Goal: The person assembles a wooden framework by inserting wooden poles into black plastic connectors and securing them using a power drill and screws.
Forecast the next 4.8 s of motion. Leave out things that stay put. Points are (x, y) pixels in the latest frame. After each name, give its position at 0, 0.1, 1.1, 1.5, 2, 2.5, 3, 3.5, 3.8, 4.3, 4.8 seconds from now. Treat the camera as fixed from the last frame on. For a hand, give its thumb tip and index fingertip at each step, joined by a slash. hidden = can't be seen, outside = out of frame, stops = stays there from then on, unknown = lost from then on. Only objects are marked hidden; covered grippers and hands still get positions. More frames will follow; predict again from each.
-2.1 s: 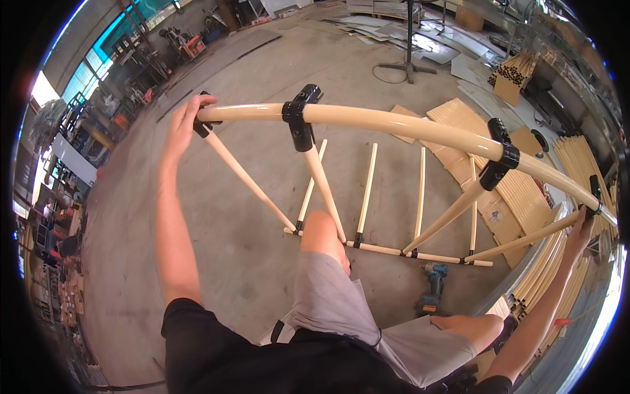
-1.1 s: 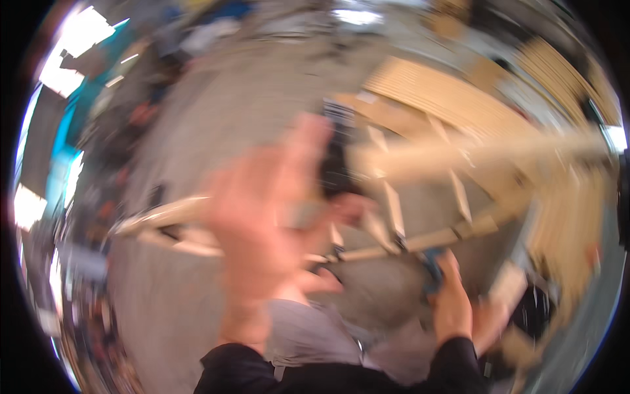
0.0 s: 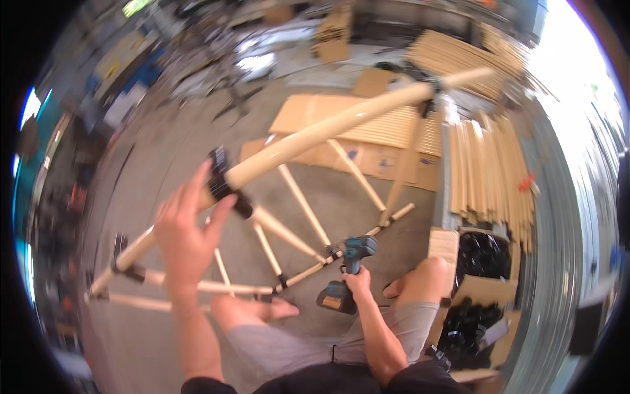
beige pole framework with black connectors: (271, 222) (315, 219) (361, 222) (358, 226) (347, 224) (354, 225) (349, 226) (336, 227) (325, 225) (297, 214) (266, 219)
teal and black cordless drill: (349, 268) (373, 262) (501, 208) (531, 207) (541, 209) (543, 204) (546, 202) (534, 195) (518, 191) (500, 178) (493, 237)
left hand: (231, 199)/(205, 163) (236, 171)/(207, 124) (444, 98)/(428, 74) (449, 90)/(435, 71) (444, 85)/(433, 73) (446, 86)/(436, 75) (446, 87)/(436, 77) (447, 88)/(438, 76) (450, 89)/(441, 77) (450, 90)/(445, 80) (467, 91)/(451, 70)
right hand: (344, 275)/(350, 269) (357, 268)/(363, 259) (433, 197)/(447, 182) (455, 180)/(463, 171) (464, 179)/(473, 170) (467, 179)/(476, 169) (470, 178)/(480, 163) (467, 175)/(478, 159) (465, 173)/(469, 167) (464, 176)/(474, 163) (475, 220)/(482, 213)

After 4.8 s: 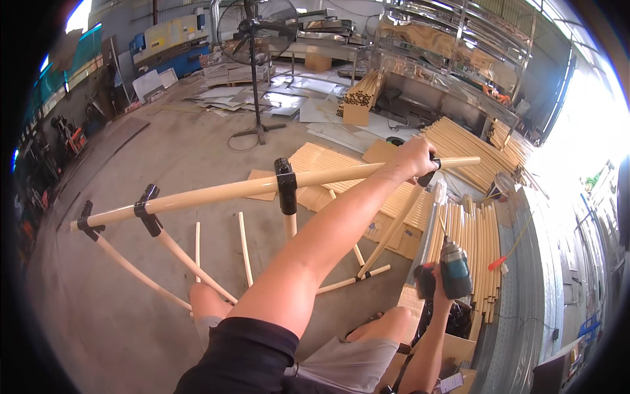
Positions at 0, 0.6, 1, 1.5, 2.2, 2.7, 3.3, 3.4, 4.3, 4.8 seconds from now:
beige pole framework with black connectors: (271, 231) (269, 240) (272, 242) (274, 239) (272, 242) (268, 244) (269, 242) (270, 242) (269, 241) (251, 244)
teal and black cordless drill: (448, 273) (349, 298) (320, 283) (311, 292) (309, 278) (293, 280) (297, 277) (298, 278) (297, 276) (326, 274)
left hand: (440, 167)/(433, 152) (298, 190)/(287, 167) (288, 187)/(288, 171) (289, 188)/(282, 170) (295, 180)/(288, 173) (295, 179)/(284, 175) (298, 173)/(288, 171) (299, 173)/(288, 171) (295, 172)/(283, 172) (300, 172)/(288, 173)
right hand: (435, 268)/(441, 263) (329, 302)/(339, 294) (306, 293)/(317, 276) (298, 298)/(309, 288) (294, 288)/(309, 262) (287, 290)/(307, 257) (284, 282)/(304, 268) (284, 282)/(304, 267) (288, 282)/(308, 267) (299, 280)/(311, 268)

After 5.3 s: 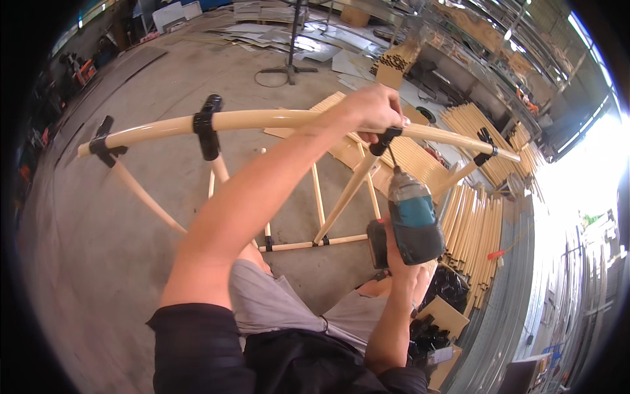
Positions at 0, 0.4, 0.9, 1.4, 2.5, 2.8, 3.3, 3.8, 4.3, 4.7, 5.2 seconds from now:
beige pole framework with black connectors: (305, 187) (291, 186) (280, 185) (280, 184) (265, 186) (267, 183) (268, 183) (272, 181) (270, 184) (258, 183) (237, 182)
teal and black cordless drill: (409, 222) (425, 219) (375, 278) (274, 270) (222, 243) (221, 239) (219, 240) (223, 241) (219, 239) (222, 237) (245, 229)
left hand: (408, 124)/(395, 120) (417, 128)/(401, 119) (232, 103)/(230, 93) (219, 139)/(226, 115) (203, 137)/(229, 112) (202, 137)/(228, 111) (203, 136)/(228, 111) (204, 138)/(224, 111) (205, 136)/(224, 110) (207, 135)/(224, 111) (220, 136)/(236, 110)
right hand: (384, 227)/(394, 217) (402, 218)/(410, 213) (354, 276)/(364, 268) (262, 277)/(271, 252) (219, 253)/(235, 220) (214, 246)/(235, 225) (216, 242)/(234, 225) (219, 242)/(237, 225) (217, 242)/(236, 227) (219, 241)/(238, 223) (237, 238)/(251, 221)

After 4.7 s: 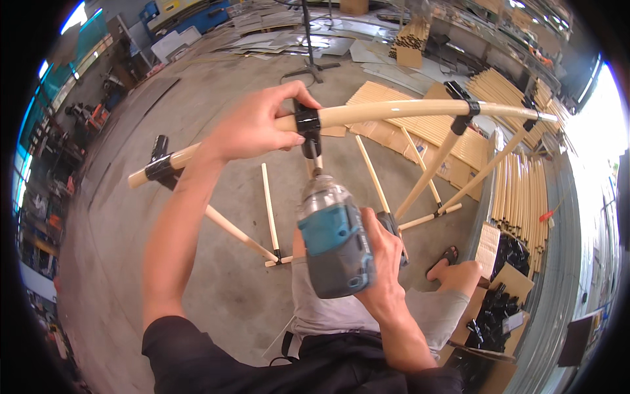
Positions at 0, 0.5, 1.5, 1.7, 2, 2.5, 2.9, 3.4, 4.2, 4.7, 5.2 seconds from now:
beige pole framework with black connectors: (369, 177) (345, 181) (307, 196) (304, 196) (297, 201) (281, 204) (243, 212) (255, 200) (268, 201) (268, 201) (273, 204)
teal and black cordless drill: (340, 239) (366, 225) (344, 289) (342, 289) (332, 291) (310, 297) (317, 311) (260, 310) (201, 285) (196, 269) (195, 267)
left hand: (302, 136)/(315, 109) (314, 136)/(329, 107) (171, 176)/(168, 141) (179, 183)/(162, 140) (192, 171)/(173, 134) (185, 166)/(160, 133) (194, 165)/(156, 153) (183, 166)/(172, 145) (137, 132)/(180, 141) (147, 132)/(180, 142) (147, 135)/(175, 147)
right hand: (336, 244)/(356, 221) (358, 236)/(370, 216) (327, 295)/(337, 292) (323, 296)/(332, 292) (311, 300)/(318, 292) (290, 303)/(307, 293) (294, 301)/(311, 287) (241, 305)/(260, 279) (202, 279)/(201, 251) (197, 270)/(196, 241) (198, 268)/(197, 242)

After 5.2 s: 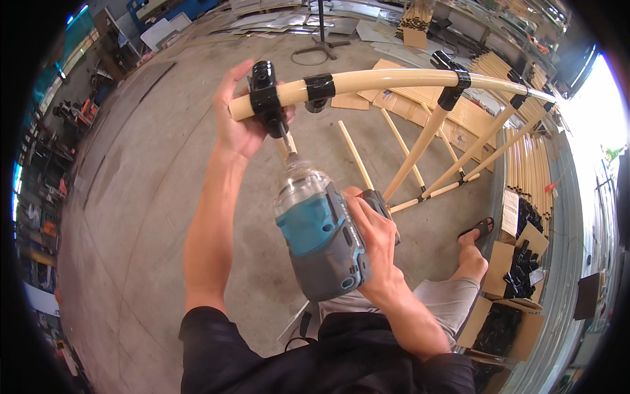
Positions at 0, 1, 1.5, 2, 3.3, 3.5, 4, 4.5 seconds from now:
teal and black cordless drill: (327, 233) (322, 236) (322, 234) (320, 233) (314, 228) stops
left hand: (241, 66)/(283, 85) (252, 70)/(291, 92) (257, 67)/(285, 91) (252, 70)/(286, 93) (256, 73)/(291, 96) stops

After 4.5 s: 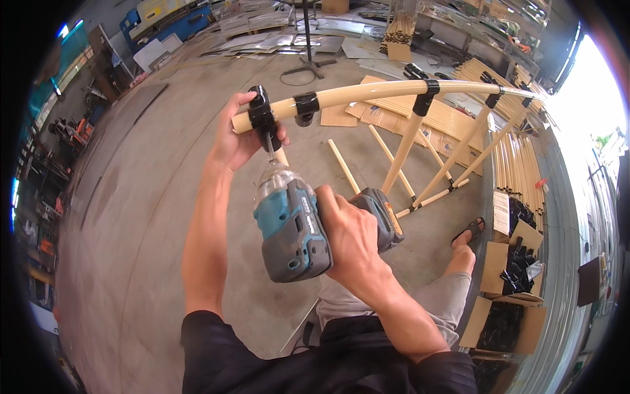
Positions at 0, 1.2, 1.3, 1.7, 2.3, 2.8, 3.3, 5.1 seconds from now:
beige pole framework with black connectors: (415, 156) (426, 162) (428, 159) (410, 159) (420, 142) (435, 144) (437, 145) (422, 150)
teal and black cordless drill: (307, 227) (432, 240) (432, 241) (423, 243) (423, 258) (426, 249) stops
left hand: (248, 93)/(282, 116) (239, 101)/(231, 81) (265, 115)/(264, 79) (241, 135)/(240, 103) (278, 132)/(273, 104) (286, 123)/(276, 105) (273, 103)/(281, 89) (238, 110)/(248, 75)
right hand: (316, 228)/(323, 202) (423, 241)/(429, 238) (423, 243)/(429, 242) (416, 244)/(421, 245) (417, 250)/(419, 250) (416, 278)/(422, 278) (392, 233)/(394, 224) (398, 280)/(401, 277)

